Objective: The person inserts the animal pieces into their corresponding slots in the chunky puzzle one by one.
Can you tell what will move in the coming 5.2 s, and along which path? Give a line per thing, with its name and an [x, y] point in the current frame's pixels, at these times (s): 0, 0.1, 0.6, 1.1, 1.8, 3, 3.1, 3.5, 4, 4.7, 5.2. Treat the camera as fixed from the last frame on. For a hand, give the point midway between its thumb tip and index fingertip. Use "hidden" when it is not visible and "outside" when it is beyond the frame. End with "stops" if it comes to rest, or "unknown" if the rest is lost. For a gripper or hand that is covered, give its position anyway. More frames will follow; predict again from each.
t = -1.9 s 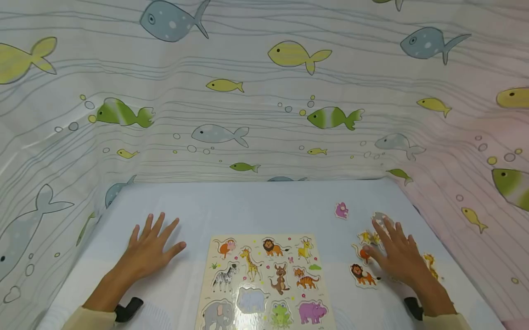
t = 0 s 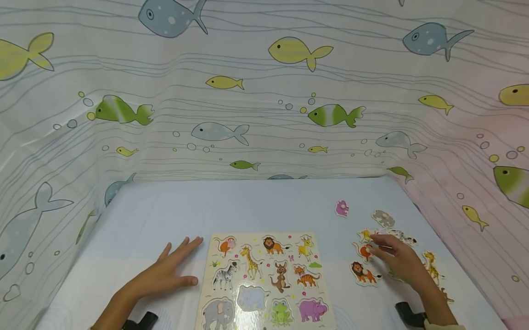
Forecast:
orange monkey puzzle piece: [365, 251] [365, 251] [365, 251] [365, 251] [365, 251] [364, 251] [365, 251] [365, 250] [365, 250] [353, 242] [328, 238]
left hand: [196, 261] [196, 264] [197, 265] [199, 269] [199, 270] [203, 274] stops
right hand: [366, 244] [366, 245] [367, 247] [362, 250] [361, 250] [362, 251] [362, 251] [362, 249] [362, 249] [351, 242] [324, 237]

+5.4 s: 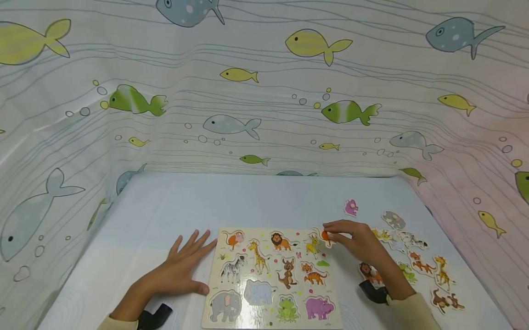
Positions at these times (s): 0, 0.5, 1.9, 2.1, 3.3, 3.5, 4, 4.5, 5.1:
orange monkey puzzle piece: [326, 237] [310, 234] [268, 235] [263, 234] [236, 236] [234, 236] stops
right hand: [322, 234] [307, 233] [264, 234] [258, 234] [230, 235] [228, 235] [227, 236] stops

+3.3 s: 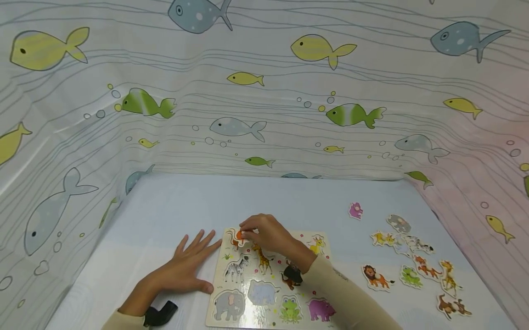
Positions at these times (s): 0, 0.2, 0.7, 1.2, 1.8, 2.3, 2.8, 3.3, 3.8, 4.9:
right hand: [234, 235] [233, 235] [231, 236] [230, 238] [231, 239] [231, 241] [231, 241] [230, 240] [230, 240] [274, 222]

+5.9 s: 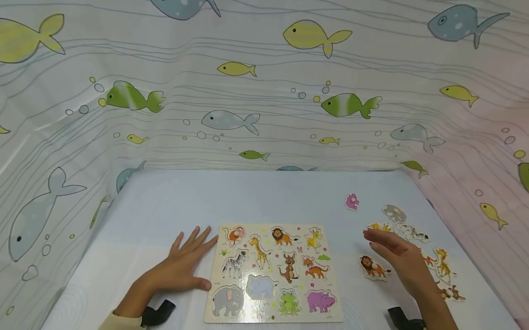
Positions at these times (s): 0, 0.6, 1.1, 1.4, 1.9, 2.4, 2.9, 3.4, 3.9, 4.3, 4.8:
lion puzzle piece: [373, 268] [373, 268] [373, 268] [373, 268] [372, 267] [372, 267] [372, 265] [367, 261] [353, 254] [337, 247] [314, 241]
right hand: [365, 239] [371, 252] [370, 264] [368, 266] [368, 266] [369, 268] [368, 264] [363, 260] [350, 254] [333, 246] [309, 239]

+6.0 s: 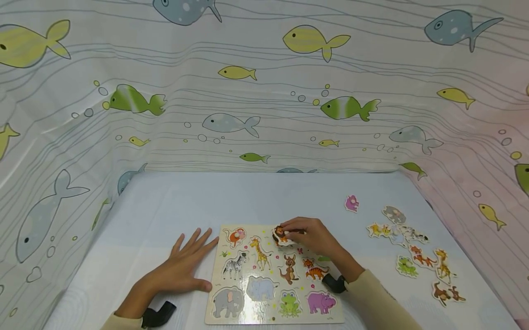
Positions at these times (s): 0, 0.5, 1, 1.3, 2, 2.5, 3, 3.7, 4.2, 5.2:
right hand: [279, 234] [276, 234] [276, 236] [276, 236] [275, 238] [276, 239] [276, 239] [275, 235] [281, 229] [363, 227]

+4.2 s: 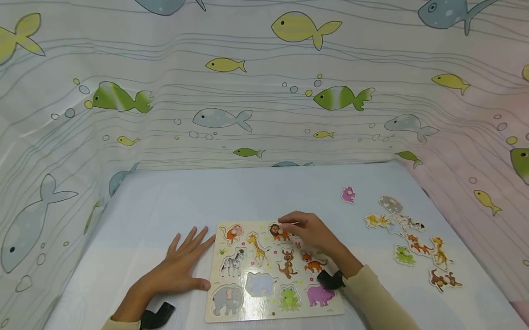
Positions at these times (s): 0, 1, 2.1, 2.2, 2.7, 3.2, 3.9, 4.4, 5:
right hand: [277, 225] [360, 219] [424, 234] [425, 235] [423, 238] [417, 242] stops

